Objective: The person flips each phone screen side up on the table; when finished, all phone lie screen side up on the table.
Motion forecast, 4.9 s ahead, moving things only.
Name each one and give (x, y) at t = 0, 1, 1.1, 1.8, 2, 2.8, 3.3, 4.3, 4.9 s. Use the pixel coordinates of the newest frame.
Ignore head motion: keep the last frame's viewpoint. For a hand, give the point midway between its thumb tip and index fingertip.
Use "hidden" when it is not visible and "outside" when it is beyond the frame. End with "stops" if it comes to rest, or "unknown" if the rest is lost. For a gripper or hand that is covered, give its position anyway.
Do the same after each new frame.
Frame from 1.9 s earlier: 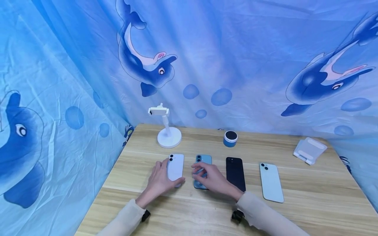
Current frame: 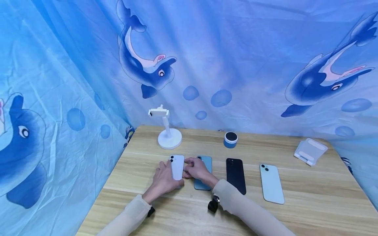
left hand: (173, 173) (174, 173) (174, 173) (175, 173) (175, 173) (171, 170) (168, 169) (161, 171) (160, 172)
right hand: (181, 166) (181, 165) (181, 164) (178, 162) (177, 162) (174, 161) (172, 162) (173, 167) (174, 167)

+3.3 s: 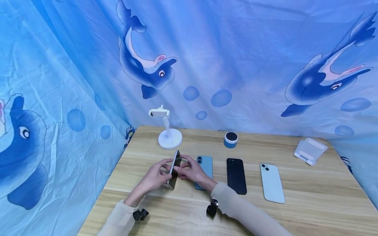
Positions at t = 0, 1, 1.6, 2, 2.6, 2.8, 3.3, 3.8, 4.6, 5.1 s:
left hand: (169, 169) (162, 171) (161, 172) (161, 173) (161, 173) (162, 171) (173, 163) (190, 167) (195, 170) (196, 170)
right hand: (173, 162) (173, 167) (174, 167) (175, 166) (175, 165) (177, 164) (192, 162) (207, 164) (211, 167) (211, 168)

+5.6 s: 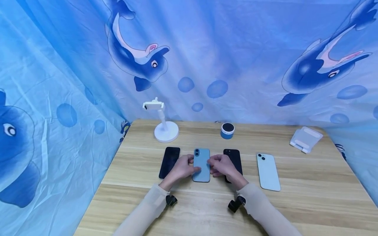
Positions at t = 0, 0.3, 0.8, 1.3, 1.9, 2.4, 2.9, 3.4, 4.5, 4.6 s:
right hand: (206, 161) (206, 161) (207, 163) (206, 163) (207, 159) (206, 161) (204, 162) (204, 159) (199, 157) (199, 157)

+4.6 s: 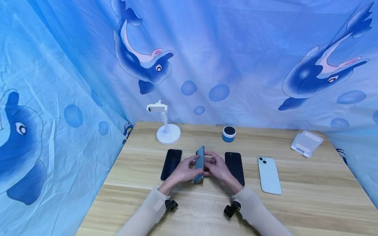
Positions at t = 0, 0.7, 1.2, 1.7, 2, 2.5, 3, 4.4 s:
left hand: (198, 164) (196, 163) (191, 163) (190, 164) (189, 165) (189, 167) (190, 166) (219, 165)
right hand: (200, 159) (199, 160) (199, 162) (201, 164) (202, 164) (203, 165) (204, 165) (231, 163)

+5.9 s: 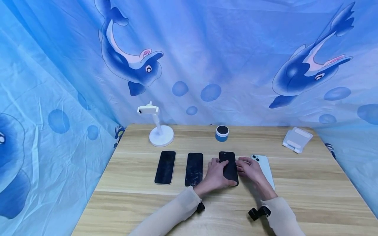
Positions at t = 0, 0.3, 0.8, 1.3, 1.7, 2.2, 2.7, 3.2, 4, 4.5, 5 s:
left hand: (230, 173) (231, 173) (233, 174) (233, 175) (233, 175) (232, 174) (231, 173) (230, 170) (226, 170) (222, 170) (216, 170)
right hand: (236, 161) (236, 162) (236, 163) (235, 165) (235, 167) (234, 166) (233, 164) (230, 162) (226, 161) (224, 162) (221, 164)

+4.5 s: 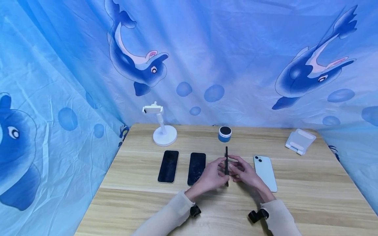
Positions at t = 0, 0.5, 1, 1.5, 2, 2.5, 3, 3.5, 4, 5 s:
left hand: (225, 169) (219, 169) (215, 170) (213, 171) (213, 171) (214, 174) (215, 174) (226, 170) (244, 172) (257, 172)
right hand: (226, 162) (223, 163) (223, 166) (225, 167) (225, 167) (225, 169) (226, 171) (231, 171) (251, 168) (277, 167)

